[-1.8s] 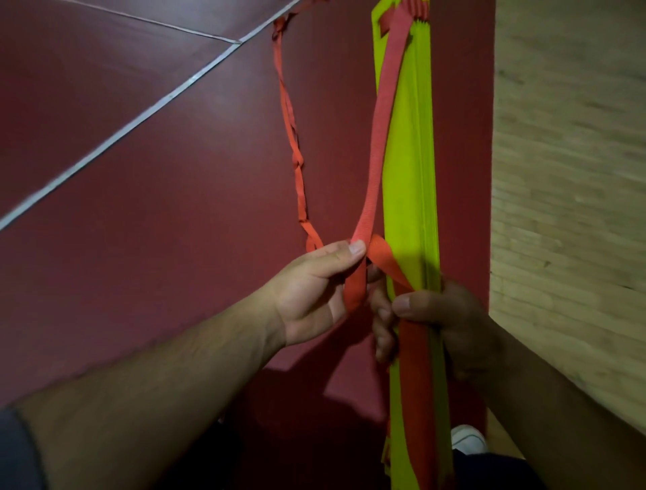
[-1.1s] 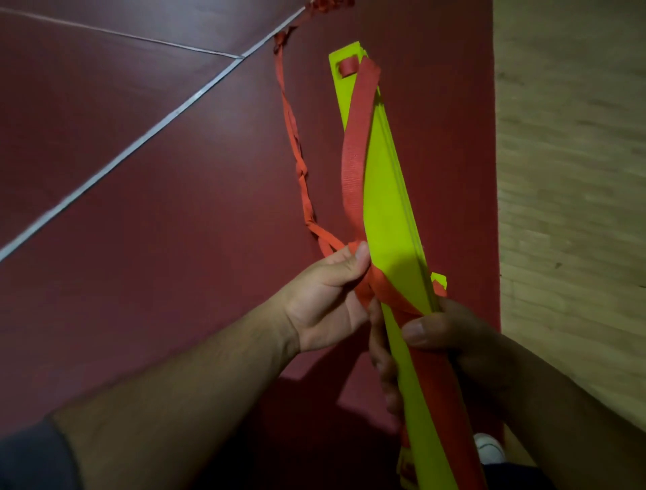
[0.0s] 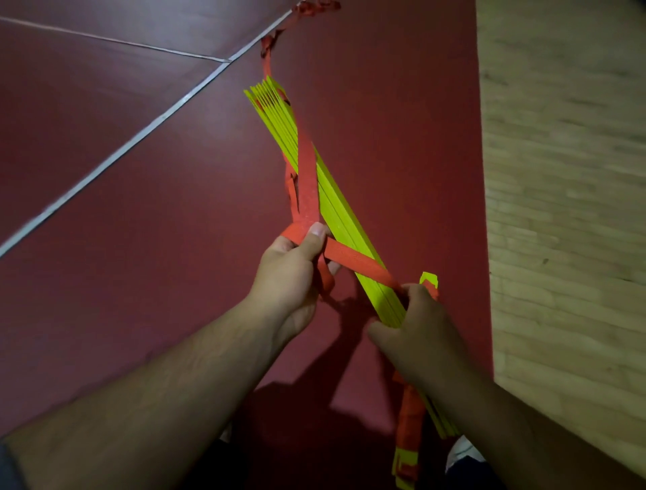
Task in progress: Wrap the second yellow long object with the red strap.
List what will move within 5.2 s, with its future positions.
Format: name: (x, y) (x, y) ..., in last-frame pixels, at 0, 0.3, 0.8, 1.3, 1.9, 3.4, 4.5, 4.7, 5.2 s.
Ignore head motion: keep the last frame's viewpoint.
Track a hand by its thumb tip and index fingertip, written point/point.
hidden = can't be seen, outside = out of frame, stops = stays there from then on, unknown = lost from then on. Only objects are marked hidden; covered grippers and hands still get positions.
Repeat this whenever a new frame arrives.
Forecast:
bundle of yellow slats: (353, 253) (363, 238) (347, 237) (344, 231) (332, 224) (338, 220) (319, 230) (332, 217) (333, 207)
red strap: (313, 232) (317, 228) (312, 217) (315, 208) (324, 205) (325, 203) (306, 210) (321, 205) (317, 192)
left hand: (321, 226)/(326, 227) (320, 215)/(333, 214) (316, 213)/(331, 222) (315, 199)/(358, 202) (329, 196)/(342, 235) (315, 216)/(309, 253) (304, 206)/(317, 237) (317, 205)/(319, 240) (311, 210)/(315, 247)
right hand: (368, 321)/(390, 290) (370, 311)/(386, 303) (351, 328)/(346, 329) (380, 321)/(332, 344) (370, 320)/(377, 285) (383, 340)/(373, 328) (348, 334)/(386, 273) (370, 332)/(398, 305) (384, 370)/(365, 335)

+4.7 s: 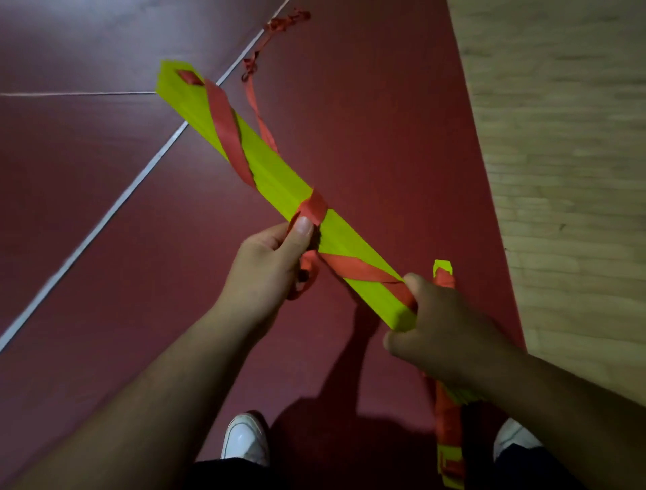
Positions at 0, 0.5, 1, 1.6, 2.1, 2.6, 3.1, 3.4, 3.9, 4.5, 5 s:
bundle of yellow slats: (321, 224) (316, 216) (318, 227) (322, 224) (303, 222) (294, 232) (309, 215) (305, 210) (302, 230) (309, 230) (318, 222)
red strap: (309, 214) (299, 203) (307, 215) (315, 219) (294, 211) (288, 219) (302, 209) (299, 207) (287, 215) (307, 228) (312, 220)
left hand: (303, 216)/(314, 249) (296, 223)/(309, 257) (299, 220)/(323, 237) (319, 233)/(326, 240) (301, 237)/(308, 242) (296, 223)/(299, 263) (298, 222)/(309, 243) (292, 222)/(296, 241) (297, 215)/(305, 266) (320, 229)/(325, 256) (321, 249)/(325, 258)
right hand: (379, 333)/(403, 301) (393, 371)/(371, 338) (396, 331)/(361, 338) (395, 326)/(411, 304) (396, 353)/(387, 336) (374, 323)/(380, 294) (387, 340)/(397, 321) (390, 359)/(376, 332) (382, 346)/(370, 318) (385, 325)/(409, 295) (385, 349)/(398, 327)

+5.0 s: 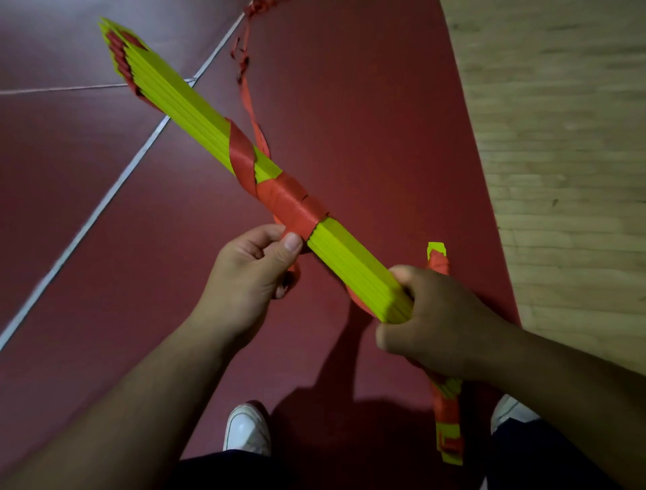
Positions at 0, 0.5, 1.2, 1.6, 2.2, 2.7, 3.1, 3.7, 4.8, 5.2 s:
bundle of yellow slats: (298, 207) (298, 217) (289, 215) (299, 207) (286, 225) (287, 214) (286, 194) (271, 206) (282, 203) (267, 205)
red strap: (291, 205) (287, 207) (292, 215) (298, 207) (281, 218) (282, 210) (285, 196) (266, 199) (281, 199) (267, 205)
left hand: (301, 234)/(307, 244) (295, 246)/(336, 226) (311, 230)/(320, 244) (306, 238)/(318, 238) (289, 230)/(317, 249) (307, 223)/(308, 239) (300, 229)/(299, 220) (282, 219)/(307, 236) (287, 230)/(326, 215) (305, 219)/(300, 241)
right hand: (372, 333)/(384, 310) (379, 383)/(354, 356) (364, 306)/(382, 278) (364, 320)/(385, 309) (368, 348)/(342, 354) (357, 328)/(376, 308) (368, 332)/(371, 317) (351, 344)/(337, 337) (363, 355)/(355, 340) (349, 314)/(367, 266)

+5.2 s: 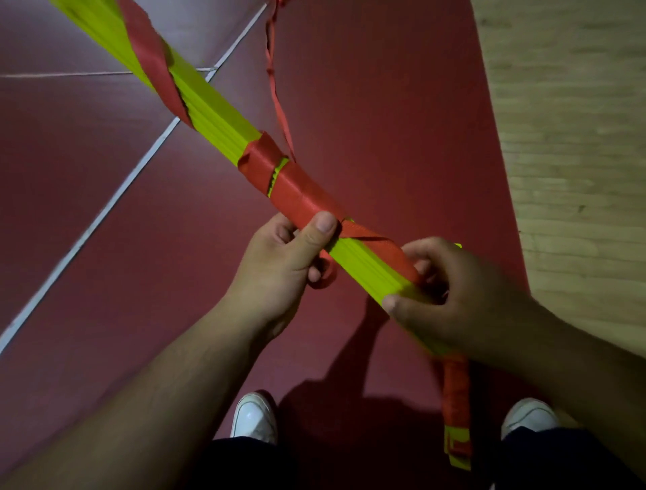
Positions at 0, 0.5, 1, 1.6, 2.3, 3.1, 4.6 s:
bundle of yellow slats: (298, 194) (305, 177) (304, 179) (320, 193) (317, 174) (333, 237) (458, 282)
red strap: (298, 194) (309, 180) (304, 179) (319, 192) (313, 175) (337, 248) (445, 321)
left hand: (337, 210)/(327, 233) (328, 214)/(340, 204) (312, 209)/(323, 230) (343, 209)/(336, 238) (326, 217)/(336, 216) (373, 278)/(348, 298) (458, 404)/(417, 370)
right hand: (376, 310)/(394, 262) (400, 322)/(399, 295) (396, 371)/(367, 345) (377, 312)/(411, 291) (387, 338)/(401, 322) (423, 220)/(419, 248) (443, 204)/(433, 211)

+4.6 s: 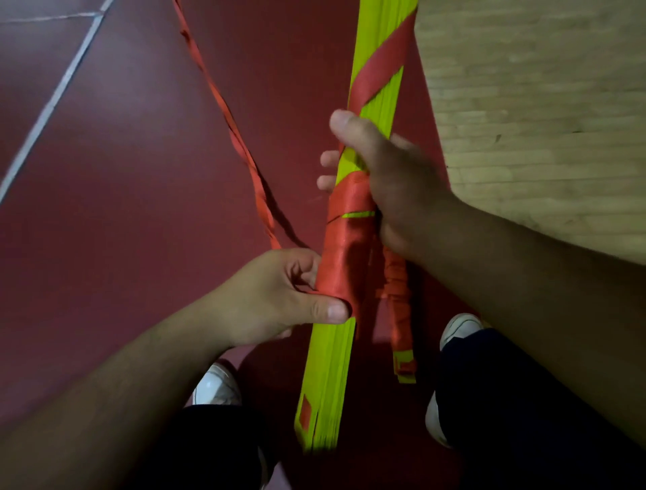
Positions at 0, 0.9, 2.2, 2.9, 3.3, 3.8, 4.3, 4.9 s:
bundle of yellow slats: (353, 207) (359, 216) (371, 208) (360, 211) (367, 206) (354, 207) (364, 210) (346, 192)
red strap: (345, 248) (357, 265) (361, 257) (361, 256) (361, 254) (346, 246) (360, 254) (340, 230)
left hand: (355, 321)/(329, 301) (340, 337)/(366, 312) (345, 337)/(356, 321) (348, 327)/(336, 303) (348, 324)/(357, 301) (380, 307)/(328, 291) (346, 326)/(342, 292) (355, 297)/(323, 294)
right hand: (328, 125)/(328, 138) (334, 124)/(315, 103) (359, 146)/(325, 119) (313, 135)/(315, 133) (333, 117)/(338, 145) (316, 121)/(332, 145) (331, 165)/(335, 163) (324, 128)/(323, 143)

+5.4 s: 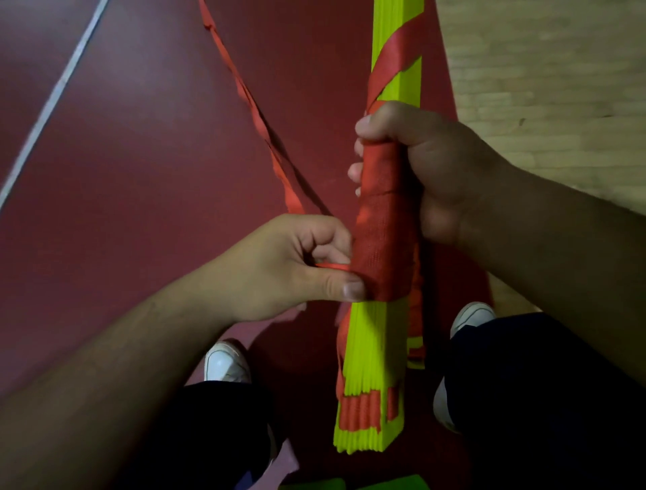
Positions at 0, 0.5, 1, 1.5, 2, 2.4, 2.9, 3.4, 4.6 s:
bundle of yellow slats: (389, 187) (380, 167) (377, 189) (364, 186) (372, 171) (381, 185) (375, 184) (365, 169) (367, 172)
red strap: (384, 230) (371, 221) (366, 235) (359, 234) (368, 221) (378, 233) (367, 238) (357, 214) (357, 220)
left hand: (366, 298)/(348, 279) (359, 287)/(364, 297) (374, 326)/(371, 277) (348, 317)/(348, 287) (368, 305)/(354, 291) (364, 306)/(339, 291) (351, 318)/(367, 308) (374, 299)/(343, 270) (379, 300)/(355, 263)
right hand: (350, 125)/(362, 127) (375, 103)/(333, 85) (340, 143)/(366, 127) (331, 154)/(355, 129) (329, 106)/(342, 123) (334, 158)/(356, 152) (336, 136)/(346, 122) (345, 104)/(348, 124) (337, 101)/(349, 122)

